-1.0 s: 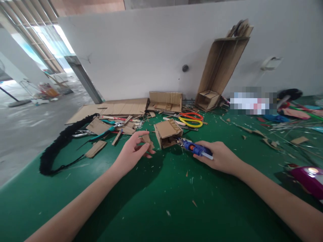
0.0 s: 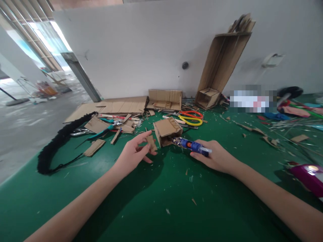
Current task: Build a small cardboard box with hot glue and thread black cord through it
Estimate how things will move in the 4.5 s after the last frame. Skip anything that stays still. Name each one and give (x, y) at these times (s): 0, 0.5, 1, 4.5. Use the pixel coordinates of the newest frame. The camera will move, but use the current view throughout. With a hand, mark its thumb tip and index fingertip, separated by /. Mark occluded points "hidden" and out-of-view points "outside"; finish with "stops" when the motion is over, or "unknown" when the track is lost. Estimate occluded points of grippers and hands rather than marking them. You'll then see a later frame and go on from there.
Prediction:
blue hot glue gun: (193, 146) (192, 151) (193, 155) (198, 157)
short cardboard strip: (151, 143) (150, 149) (151, 147) (202, 136)
left hand: (153, 144)/(152, 132) (147, 149)/(149, 153) (146, 147)/(150, 149) (295, 226)/(291, 218)
right hand: (191, 153)/(193, 152) (196, 155)/(192, 147) (197, 160)/(192, 147) (209, 139)/(203, 128)

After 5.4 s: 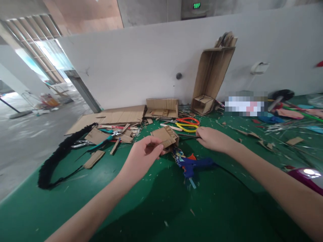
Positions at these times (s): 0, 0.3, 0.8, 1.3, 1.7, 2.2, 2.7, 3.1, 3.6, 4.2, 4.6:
short cardboard strip: (163, 147) (163, 161) (158, 156) (157, 162) stops
slim metal utility knife: (192, 136) (196, 128) (181, 146) (171, 172) (170, 179) (171, 180) (169, 180) (168, 179) (167, 178) hidden hidden
left hand: (162, 146)/(163, 145) (158, 163)/(160, 163) (156, 156)/(156, 159) (152, 166)/(153, 166) (153, 166)/(154, 170) (153, 163)/(156, 165) (153, 164)/(156, 169) (153, 164)/(154, 170) (154, 164)/(155, 172) (154, 163)/(154, 170) (154, 162)/(153, 169)
right hand: (199, 136)/(199, 138) (203, 137)/(199, 126) (192, 155)/(189, 150) (192, 191)/(176, 174) (179, 192)/(164, 168) (178, 194)/(162, 167) (175, 194)/(161, 168) (173, 192)/(161, 167) (173, 190)/(161, 166) (172, 191)/(161, 166) (172, 194)/(162, 167)

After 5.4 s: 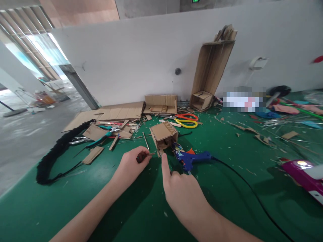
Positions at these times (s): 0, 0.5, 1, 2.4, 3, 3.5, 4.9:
left hand: (150, 155)/(149, 156) (151, 158)/(153, 160) (151, 157)/(153, 160) (153, 158)/(153, 163) (152, 157)/(153, 161) stops
right hand: (177, 182)/(162, 155) (172, 188)/(159, 161) (171, 189)/(160, 162) (171, 185)/(160, 162) (170, 186)/(159, 162) (171, 186)/(159, 162) (171, 183)/(159, 159)

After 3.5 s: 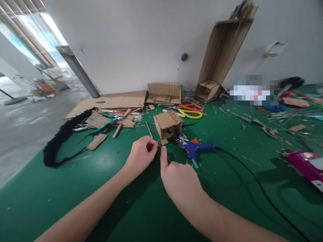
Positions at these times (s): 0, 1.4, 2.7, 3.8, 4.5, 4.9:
short cardboard strip: (158, 145) (158, 143) (153, 138) hidden (145, 103) hidden
small cardboard square: (165, 141) (165, 141) (165, 141) (165, 141) (148, 149) (148, 149)
slim metal utility knife: hidden hidden hidden (214, 123) (219, 121) (226, 126)
left hand: (156, 145)/(156, 148) (155, 144)/(157, 147) (152, 138)/(151, 141) (156, 148)/(165, 145) (144, 105)/(146, 104) (139, 120)/(145, 114)
right hand: (175, 172)/(163, 149) (175, 169)/(163, 147) (175, 170)/(164, 148) (220, 126)/(214, 123) (221, 124)/(219, 118) (210, 138)/(196, 128)

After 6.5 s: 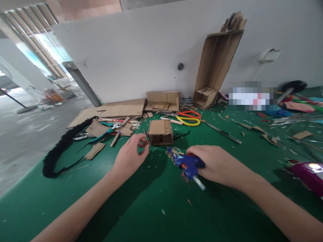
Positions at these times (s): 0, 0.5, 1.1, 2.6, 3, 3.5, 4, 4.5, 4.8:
blue hot glue gun: (189, 163) (181, 144) (179, 143) (178, 143) (178, 144) (177, 142) (178, 143) (180, 144) (180, 148)
left hand: (147, 146)/(146, 138) (153, 119)/(158, 117) (156, 121)/(160, 119) (155, 123)/(160, 120) (156, 122)/(160, 120) (155, 122)/(160, 120) (155, 122)/(160, 120) (155, 122)/(160, 120) (151, 118)/(156, 114)
right hand: (195, 165)/(190, 161) (175, 150)/(181, 154) (173, 149)/(179, 150) (171, 150)/(184, 160) (171, 151)/(183, 156) (171, 149)/(180, 153) (173, 149)/(184, 156) (173, 150)/(184, 157) (177, 155)/(181, 154)

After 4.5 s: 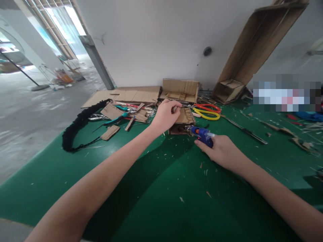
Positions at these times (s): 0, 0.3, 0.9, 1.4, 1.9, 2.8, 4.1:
blue hot glue gun: (202, 135) (202, 139) (232, 143) (239, 139) stops
small cardboard square: hidden hidden (184, 164) (178, 141) (181, 139) hidden hidden
left hand: (177, 110)/(182, 108) (174, 104)/(179, 101) (188, 174)/(191, 160) (181, 144)/(184, 141) (177, 147)/(182, 134) (175, 125)/(178, 118) (176, 126)/(178, 120)
right hand: (195, 141)/(206, 149) (199, 146)/(202, 146) (241, 151)/(238, 137) (212, 152)/(203, 147) (193, 147)/(187, 146) (194, 133)/(190, 134) (191, 133)/(186, 133)

